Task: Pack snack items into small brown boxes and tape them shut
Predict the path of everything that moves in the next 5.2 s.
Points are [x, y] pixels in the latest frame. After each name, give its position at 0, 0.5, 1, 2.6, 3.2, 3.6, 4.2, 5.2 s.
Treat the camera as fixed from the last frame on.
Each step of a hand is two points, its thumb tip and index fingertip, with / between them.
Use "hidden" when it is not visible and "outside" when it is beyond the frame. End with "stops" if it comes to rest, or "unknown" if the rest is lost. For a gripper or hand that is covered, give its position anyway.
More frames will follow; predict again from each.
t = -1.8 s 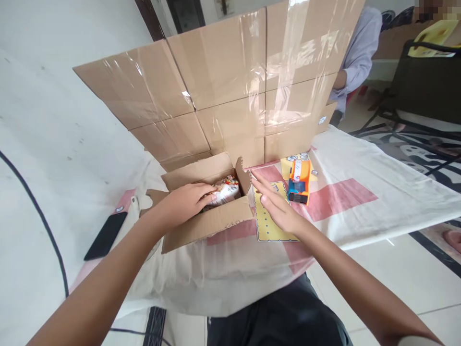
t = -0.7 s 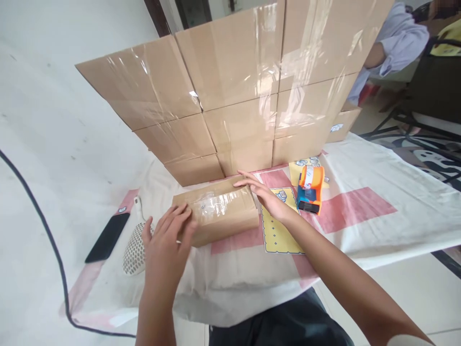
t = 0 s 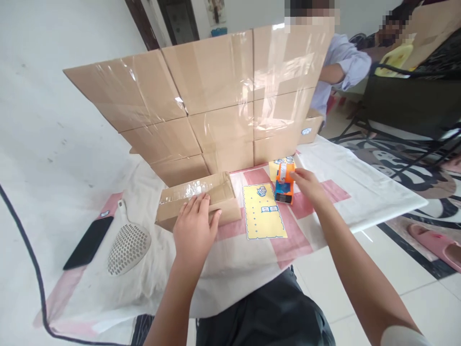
orange and blue tape dispenser: [285, 182] [290, 184] [289, 180] hidden [317, 174] [298, 181] [299, 176] [299, 176]
strip of clear tape: hidden hidden hidden [300, 200] [276, 203] [273, 208] [231, 203] [193, 188]
left hand: [217, 210]/[210, 198] [258, 213]/[252, 200] [292, 198]/[286, 202] [296, 209]/[288, 211] [280, 206]/[276, 208] [276, 210]/[267, 214] [228, 214]/[219, 214] [195, 200]/[189, 182]
right hand: [289, 171]/[292, 174] [297, 176]/[294, 185] [292, 178]/[295, 190] unknown

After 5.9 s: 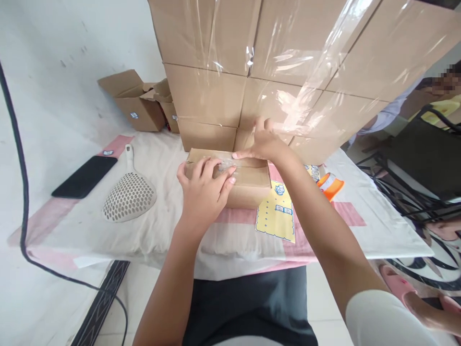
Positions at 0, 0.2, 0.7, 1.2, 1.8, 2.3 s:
small brown cardboard box: [230, 179] [232, 179] [219, 169] stops
blue and white sticker: [279, 189] [279, 189] [279, 189] [271, 201] [268, 206] [267, 202]
left hand: [229, 179]/[235, 171] [231, 175]/[233, 170] [287, 244]/[290, 232] [272, 204]/[269, 199] [269, 199]/[265, 209] [265, 198]/[262, 208]
right hand: [236, 148]/[246, 132] [274, 153]/[277, 149] [279, 193]/[279, 187] [272, 198]/[280, 200] [275, 199]/[277, 201] [281, 193]/[284, 197]

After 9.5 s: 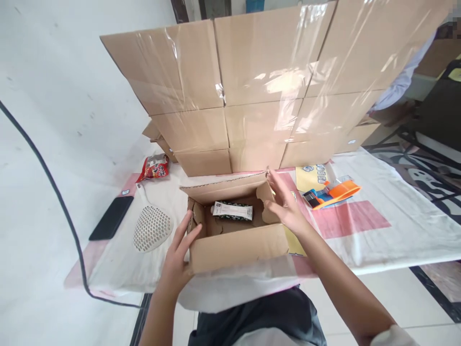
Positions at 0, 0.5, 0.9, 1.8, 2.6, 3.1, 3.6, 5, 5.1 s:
small brown cardboard box: [236, 226] [233, 218] [232, 209] stops
orange and blue tape dispenser: [331, 194] [331, 194] [319, 211] hidden [317, 194] stops
blue and white sticker: hidden [278, 227] [278, 227] [278, 227] [278, 227] [278, 227] [278, 227] [273, 253] [264, 242]
strip of clear tape: hidden hidden hidden [305, 244] [229, 202] [226, 192] stops
left hand: [206, 257]/[199, 226] [229, 235]/[227, 213] [307, 249]/[300, 228] [308, 243]/[310, 256] [235, 215]/[214, 196] [230, 232]/[220, 215] unknown
right hand: [264, 201]/[262, 176] [344, 202]/[338, 198] [332, 212]/[326, 215] unknown

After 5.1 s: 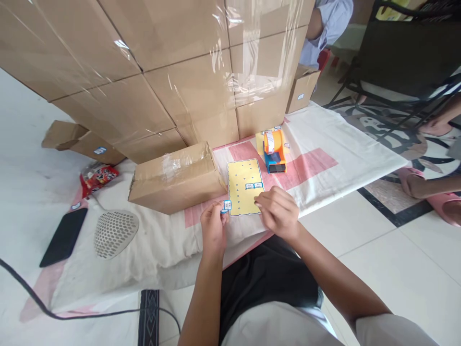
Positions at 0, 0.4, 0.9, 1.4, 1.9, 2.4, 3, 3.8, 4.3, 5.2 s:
blue and white sticker: [226, 207] [240, 212] [238, 209] [244, 207] [240, 209] [238, 217] [240, 221] [245, 228] [248, 232] [238, 233]
left hand: [224, 204]/[223, 217] [236, 207]/[231, 223] [232, 208]/[237, 209] [238, 210]/[244, 210] [238, 212]/[240, 210] [233, 216]/[239, 218] [232, 221]/[237, 222] [238, 231]/[241, 231] [242, 229]/[247, 229] [230, 230]/[233, 232]
right hand: [254, 203]/[247, 207] [243, 206]/[243, 211] [244, 211]/[242, 210] [247, 208]/[246, 202] [243, 211]/[240, 210] [241, 217]/[236, 214] [244, 223]/[243, 219] [251, 231]/[244, 229] [250, 228]/[248, 229] [250, 200]/[248, 195]

